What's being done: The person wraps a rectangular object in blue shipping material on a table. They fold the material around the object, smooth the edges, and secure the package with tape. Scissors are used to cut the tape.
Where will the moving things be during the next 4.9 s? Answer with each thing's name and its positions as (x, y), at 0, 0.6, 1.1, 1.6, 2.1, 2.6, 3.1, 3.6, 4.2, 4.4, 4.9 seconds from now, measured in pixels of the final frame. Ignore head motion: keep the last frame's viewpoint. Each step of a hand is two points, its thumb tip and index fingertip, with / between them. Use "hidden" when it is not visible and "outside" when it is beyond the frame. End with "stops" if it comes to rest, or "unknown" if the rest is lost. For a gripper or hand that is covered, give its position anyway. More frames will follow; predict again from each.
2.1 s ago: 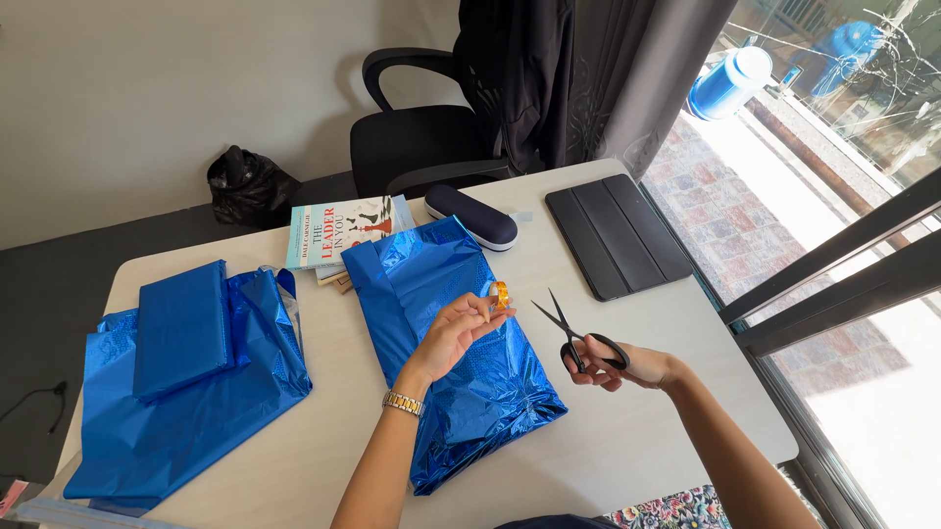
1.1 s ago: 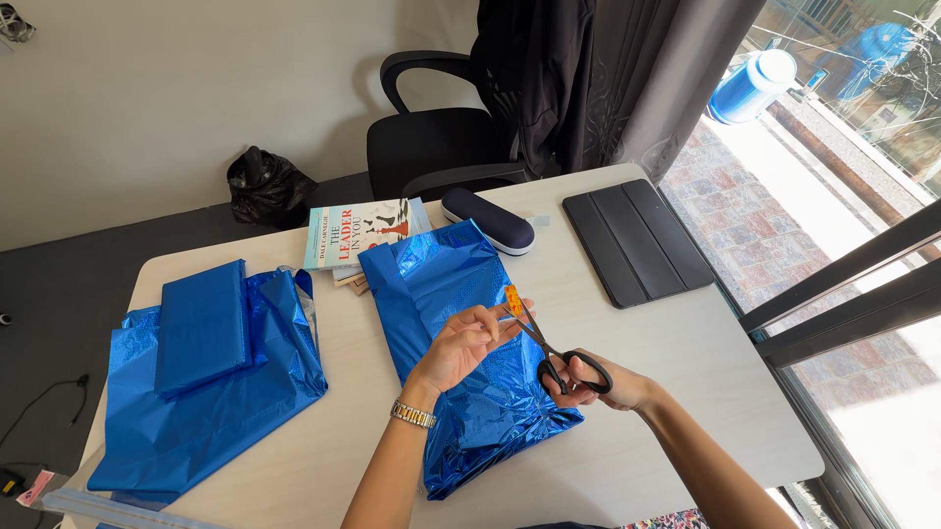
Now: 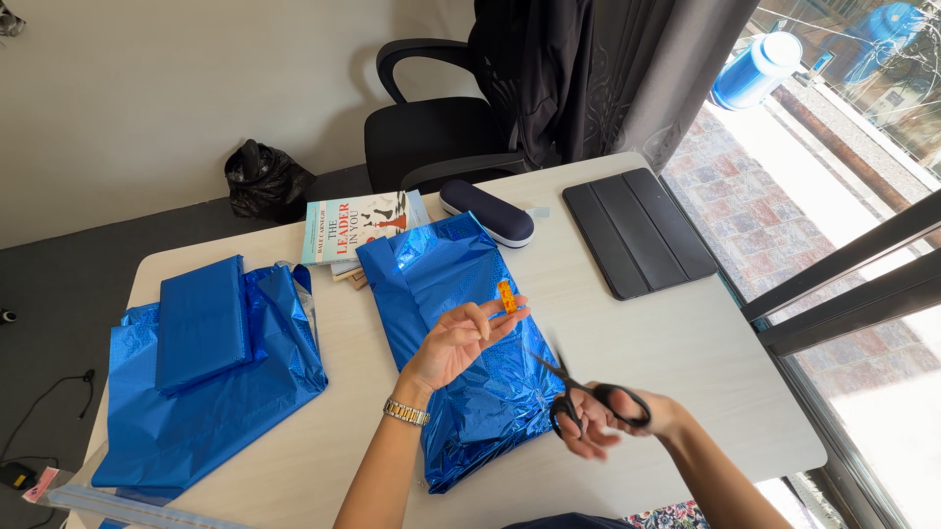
black-handled scissors: (576, 389) (571, 362) (600, 314) (638, 273) (642, 265) (593, 329) (585, 340) (590, 315) (599, 292) (591, 300) (574, 291)
small orange tape roll: (506, 297) (527, 300) (530, 306) (521, 304) (523, 302) (530, 308) (532, 313) (537, 338) (532, 352) stops
left hand: (479, 335)/(480, 338) (515, 336)/(528, 332) (530, 338)/(545, 344) (524, 325)/(536, 339) (526, 328)/(530, 337) (532, 339)/(519, 324) (536, 344)/(520, 322) (546, 342)/(533, 316) (539, 360)/(532, 337) (543, 363)/(530, 349) (549, 368)/(536, 312)
right hand: (632, 394)/(590, 432) (531, 352)/(566, 342) (570, 313)/(590, 309) (623, 291)/(632, 290) (623, 286)/(661, 280) (551, 336)/(585, 311) (551, 329)/(580, 317) (551, 320)/(581, 301) (564, 301)/(593, 282) (557, 308)/(584, 286) (550, 308)/(570, 284)

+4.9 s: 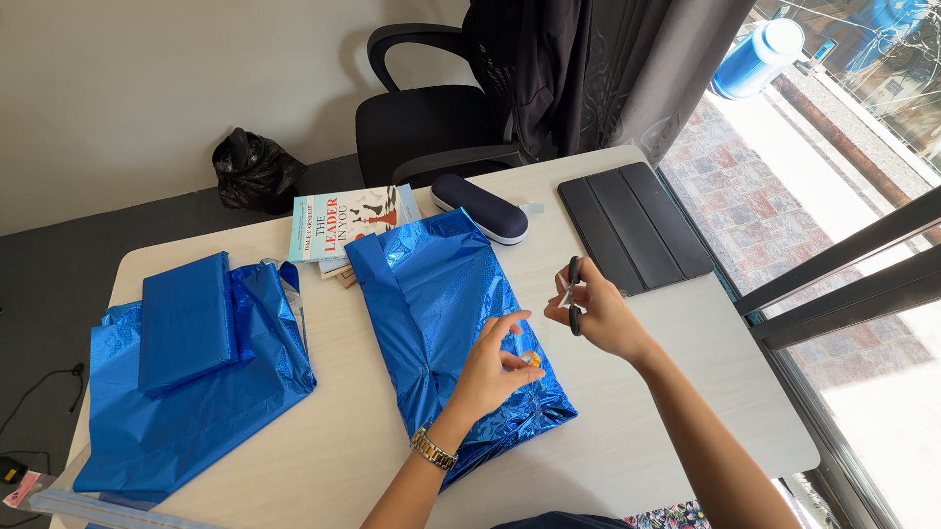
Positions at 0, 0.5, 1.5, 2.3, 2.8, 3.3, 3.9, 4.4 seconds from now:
black-handled scissors: (570, 295) (560, 294) (594, 299) (576, 349) (578, 351) (597, 337) (606, 292) (654, 295)
small orange tape roll: (531, 360) (530, 376) (519, 382) (513, 382) (513, 382) (509, 376) (531, 381) (524, 369)
left hand: (544, 374)/(531, 316) (545, 357)/(546, 326) (533, 362)/(534, 311) (530, 362)/(535, 309) (531, 363)/(536, 309) (528, 357)/(527, 299) (549, 363)/(551, 301) (542, 353)/(546, 321)
right hand: (545, 312)/(566, 288) (551, 315)/(553, 285) (572, 323)/(587, 314) (563, 375)/(610, 365) (568, 379)/(617, 362) (575, 354)/(590, 348) (556, 311)/(581, 299) (613, 313)/(634, 300)

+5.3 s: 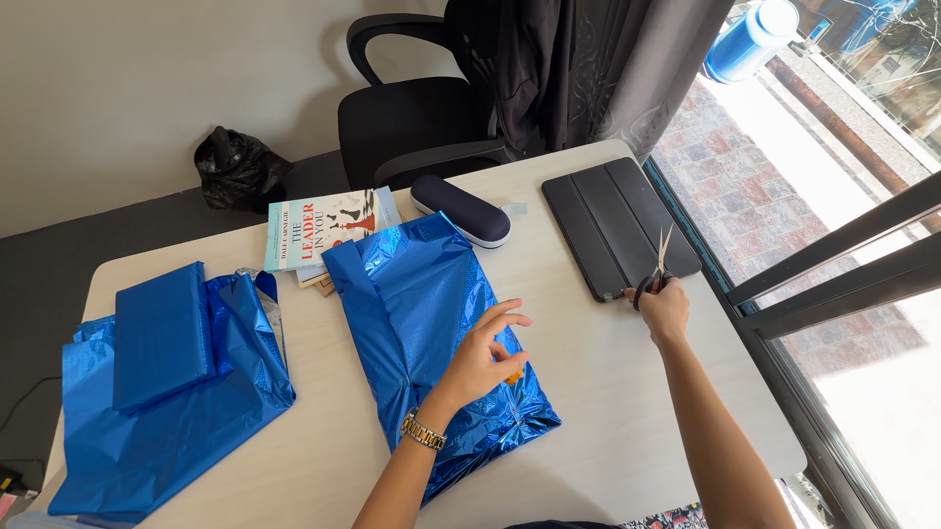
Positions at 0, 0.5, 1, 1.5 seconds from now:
black-handled scissors: (657, 272) (603, 313) (589, 320) (585, 321)
small orange tape roll: (513, 376) (517, 354) (520, 366) (529, 383)
right hand: (625, 293)/(649, 290) (567, 322)/(589, 312) (543, 345)/(569, 324) (547, 335)/(573, 313)

